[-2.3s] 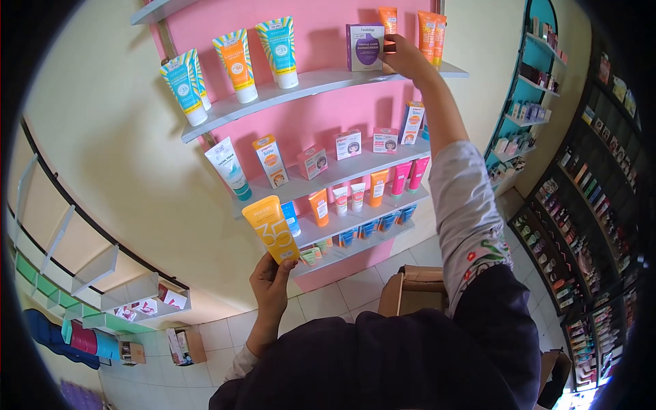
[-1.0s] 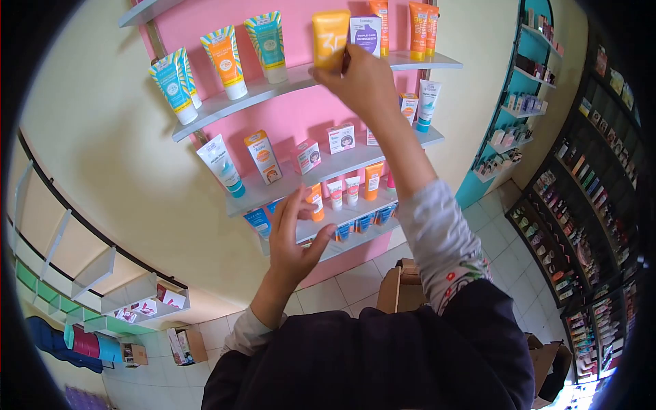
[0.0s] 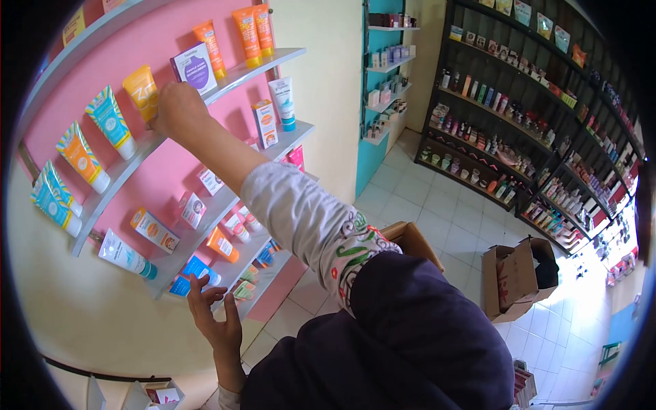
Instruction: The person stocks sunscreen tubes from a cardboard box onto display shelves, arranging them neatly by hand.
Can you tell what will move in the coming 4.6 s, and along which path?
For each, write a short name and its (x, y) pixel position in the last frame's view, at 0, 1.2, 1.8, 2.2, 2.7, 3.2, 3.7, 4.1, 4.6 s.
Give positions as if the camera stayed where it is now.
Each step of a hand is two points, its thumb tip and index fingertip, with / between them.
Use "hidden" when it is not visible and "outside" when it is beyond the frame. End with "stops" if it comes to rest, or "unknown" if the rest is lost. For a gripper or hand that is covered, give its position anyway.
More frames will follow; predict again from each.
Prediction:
yellow sunscreen tube: (142, 92) (186, 88) hidden hidden hidden hidden hidden hidden hidden
white Pigeon Teens box: hidden hidden (405, 283) (405, 283) (391, 277) (368, 266) (259, 274) (246, 271) (225, 185)
left hand: (228, 295)/(194, 274) (364, 270)/(353, 246) (370, 296)/(363, 277) (375, 296)/(369, 282) (369, 300)/(361, 284) (367, 278)/(346, 260) (235, 286)/(253, 254) (226, 281)/(239, 253) (212, 305)/(224, 276)
right hand: (154, 126)/(168, 106) (418, 267)/(420, 268) (415, 270)/(413, 266) (408, 277)/(404, 275) (401, 281)/(397, 277) (368, 265)/(364, 254) (288, 268)/(281, 246) (255, 293)/(255, 251) (224, 201)/(238, 168)

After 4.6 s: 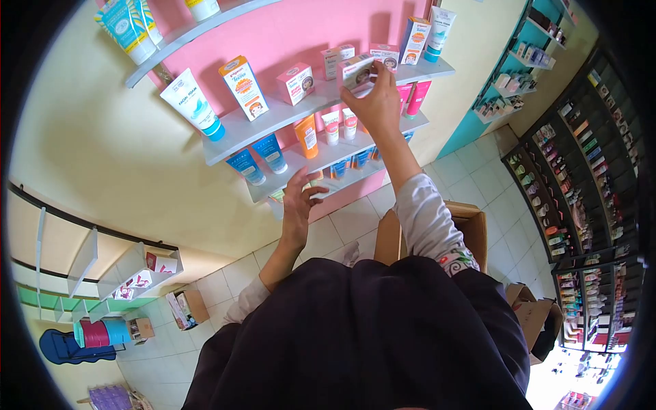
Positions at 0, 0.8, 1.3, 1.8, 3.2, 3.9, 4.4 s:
white Pigeon Teens box: (358, 74) (345, 70) stops
left hand: (281, 195)/(306, 168) (273, 207)/(293, 185) (272, 212)/(291, 189) (288, 214)/(308, 195) (427, 265)/(418, 259) (435, 265)/(428, 265) (431, 253)/(424, 249)
right hand: (346, 90)/(378, 65) (333, 87)/(365, 64) (334, 86)/(368, 62) (396, 120)/(428, 103) (447, 254)/(448, 248) (444, 262)/(442, 258) (448, 252)/(445, 251)

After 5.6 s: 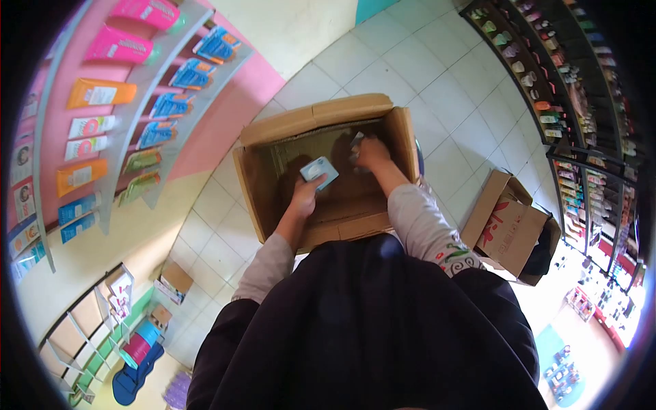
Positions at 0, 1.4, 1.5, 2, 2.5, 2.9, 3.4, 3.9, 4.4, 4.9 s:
bunch of light blue cosmetic boxes: (319, 172) (567, 185) (572, 174) (581, 74) (568, 27) (547, 8) hidden outside outside outside
blue and beige powder box: hidden (613, 204) (615, 191) hidden hidden hidden hidden hidden hidden hidden
left hand: (325, 175)/(318, 166) (587, 199)/(575, 177) (589, 183)/(582, 168) (598, 77)/(588, 69) (561, 31)/(548, 12) (561, 8)/outside unknown
right hand: (354, 162)/(360, 148) (602, 216)/(599, 205) (604, 202)/(602, 195) unknown

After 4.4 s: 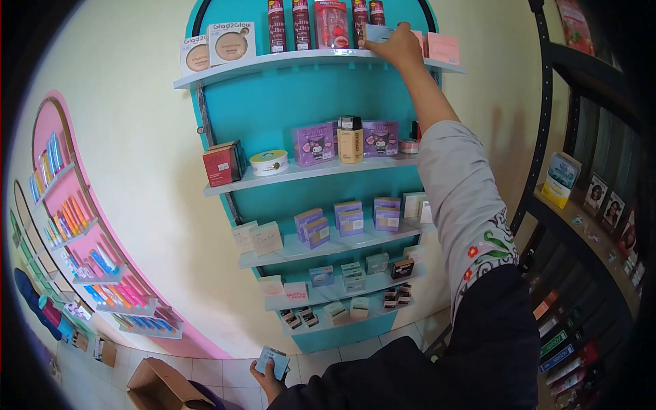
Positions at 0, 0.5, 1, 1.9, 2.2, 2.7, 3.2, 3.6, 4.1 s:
bunch of light blue cosmetic boxes: (273, 363) (271, 363) (272, 367) (280, 367) (281, 371) (284, 374) (290, 362) (295, 341) (286, 341)
blue and beige powder box: (378, 37) (379, 37) (397, 132) (403, 281) (401, 288) (380, 273) stops
left hand: (266, 361)/(255, 360) (267, 361)/(255, 360) (267, 366)/(254, 364) (276, 365)/(266, 362) (278, 366)/(265, 364) (279, 370)/(269, 369) (287, 360)/(274, 358) (303, 343)/(281, 336) (299, 346)/(276, 337)
right hand: (362, 46)/(400, 30) (372, 39)/(412, 28) (387, 28)/(398, 17) (407, 284)/(407, 272) (405, 288)/(404, 278) (386, 272)/(383, 265) (386, 273)/(383, 264) (339, 320)/(334, 305) (316, 344)/(311, 326)

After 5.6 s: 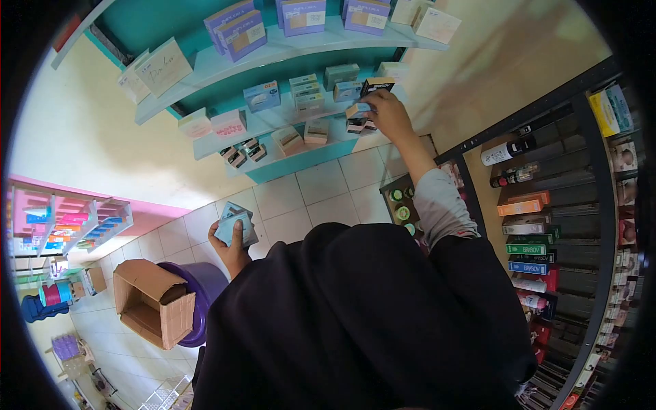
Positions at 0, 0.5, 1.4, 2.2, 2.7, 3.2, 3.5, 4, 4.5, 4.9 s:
bunch of light blue cosmetic boxes: (236, 224) (241, 226) (271, 215) (263, 224) (270, 221) (269, 222) (270, 221) stops
blue and beige powder box: (358, 111) (352, 100) (287, 212) (275, 220) (281, 216) (280, 217) (281, 217) (283, 215) stops
black and gold cosmetic box: (377, 86) (377, 86) (377, 86) (374, 89) (393, 91) (386, 87) stops
left hand: (238, 224)/(221, 222) (242, 223)/(224, 223) (268, 215)/(256, 208) (261, 224)/(246, 221) (267, 220)/(252, 218) (266, 222)/(251, 220) unknown
right hand: (368, 112)/(364, 101) (363, 101)/(357, 92) (289, 204)/(290, 191) (390, 87)/(384, 77) (409, 88)/(402, 79) (401, 85)/(395, 77) (401, 83)/(396, 75) (404, 76)/(403, 63) (406, 72)/(409, 59) (390, 90)/(398, 81)

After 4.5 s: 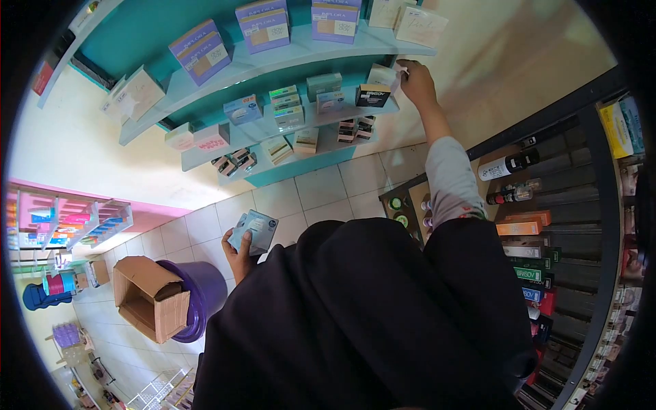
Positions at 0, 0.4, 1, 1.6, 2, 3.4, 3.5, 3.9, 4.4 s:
blue and beige powder box: (330, 101) (330, 101) (330, 101) (330, 101) (330, 101) (351, 99) stops
right hand: (393, 80)/(397, 65) (377, 99)/(387, 89) (379, 101)/(387, 90) (380, 104)/(390, 91) (365, 113)/(372, 102) (359, 106)/(359, 97) (358, 106)/(359, 96) (358, 106)/(361, 95) (366, 112)/(371, 103)

